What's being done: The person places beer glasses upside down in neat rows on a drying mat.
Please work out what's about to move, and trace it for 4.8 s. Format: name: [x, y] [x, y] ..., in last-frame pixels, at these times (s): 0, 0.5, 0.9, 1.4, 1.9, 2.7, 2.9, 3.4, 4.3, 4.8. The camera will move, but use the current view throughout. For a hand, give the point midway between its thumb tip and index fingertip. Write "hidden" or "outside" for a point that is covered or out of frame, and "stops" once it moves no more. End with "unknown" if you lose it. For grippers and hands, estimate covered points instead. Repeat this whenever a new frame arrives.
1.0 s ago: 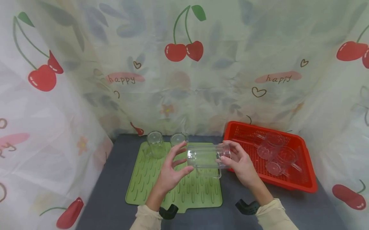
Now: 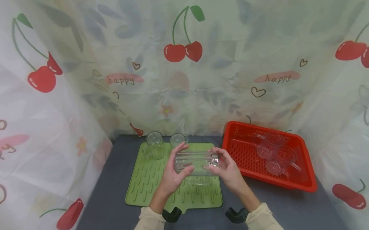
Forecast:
clear glass beer mug: [197, 164] [196, 165] [196, 165] [192, 156] [193, 143] [202, 141] [202, 142] [203, 146] stops
left hand: [189, 153] [190, 156] [192, 160] [190, 150] [194, 135] [209, 135] [212, 138] stops
right hand: [209, 156] [207, 157] [208, 157] [217, 159] [228, 158] [232, 158] [232, 158] [231, 160] [231, 162] [237, 157]

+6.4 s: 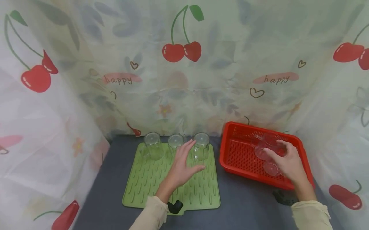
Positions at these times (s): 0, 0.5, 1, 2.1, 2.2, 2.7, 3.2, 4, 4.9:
clear glass beer mug: [278, 162] [278, 162] [278, 162] [278, 162] [277, 161] [276, 161] [276, 158] [271, 147] [249, 141]
left hand: [199, 152] [187, 156] [182, 159] [181, 160] [180, 160] [178, 161] [177, 159] [176, 157] [176, 156]
right hand: [269, 143] [274, 145] [276, 149] [272, 152] [272, 152] [274, 153] [274, 149] [268, 140] [255, 136]

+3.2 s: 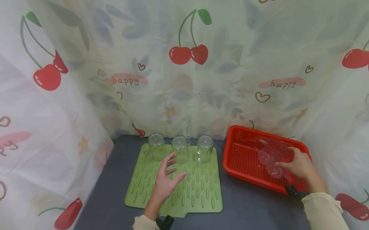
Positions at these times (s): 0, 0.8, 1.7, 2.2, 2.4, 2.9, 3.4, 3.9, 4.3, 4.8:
clear glass beer mug: [281, 163] [276, 152] [254, 145] [240, 147] [235, 149] [223, 157] [211, 167] [202, 171] [197, 173] [194, 176]
left hand: [181, 161] [179, 159] [179, 158] [179, 158] [179, 158] [182, 160] [187, 164] stops
right hand: [279, 154] [273, 144] [260, 140] [247, 143] [243, 145] [232, 153] [221, 163] [212, 166] [207, 168] [203, 168]

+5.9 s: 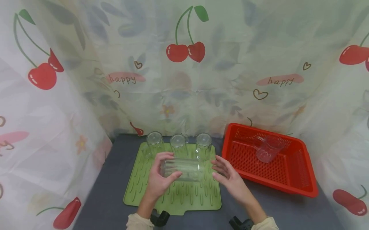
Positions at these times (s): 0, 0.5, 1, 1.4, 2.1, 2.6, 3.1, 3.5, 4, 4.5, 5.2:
clear glass beer mug: [182, 170] [177, 168] [171, 164] [168, 164] [164, 167] [164, 169] stops
left hand: [178, 163] [177, 162] [172, 159] [171, 158] [170, 158] [170, 160] [171, 160] [170, 158] [167, 153] [170, 154] [178, 157]
right hand: [213, 162] [217, 161] [219, 161] [219, 162] [220, 162] [221, 162] [220, 162] [229, 157] [243, 148] [250, 142] [256, 137]

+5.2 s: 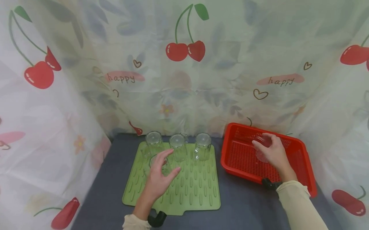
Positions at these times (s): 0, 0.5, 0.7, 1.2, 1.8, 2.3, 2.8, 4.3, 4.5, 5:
clear glass beer mug: [268, 149] [268, 149] [268, 149] [268, 149] [267, 150] [266, 149] [266, 150] [246, 146] [240, 147] [229, 150]
left hand: [178, 157] [179, 159] [180, 161] [182, 163] [182, 164] [183, 165] [183, 165] [179, 167] stops
right hand: [256, 137] [258, 135] [259, 134] [261, 135] [262, 140] [262, 140] [262, 141] [252, 137] [248, 138] [237, 140]

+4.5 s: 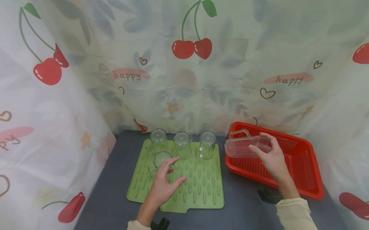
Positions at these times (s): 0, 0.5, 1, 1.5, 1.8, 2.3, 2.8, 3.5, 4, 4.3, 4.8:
clear glass beer mug: [247, 147] [235, 149] [222, 157] [213, 163] [206, 169] [201, 173] [199, 174] [199, 173] [197, 172] [196, 173] [193, 171]
left hand: [184, 165] [183, 165] [186, 165] [188, 165] [190, 166] [193, 169] [193, 168] [193, 168] [191, 166] [191, 165] [191, 163]
right hand: [254, 138] [242, 140] [233, 150] [223, 157] [217, 162] [213, 167] [211, 166] [210, 165] [209, 165] [209, 166] [215, 164]

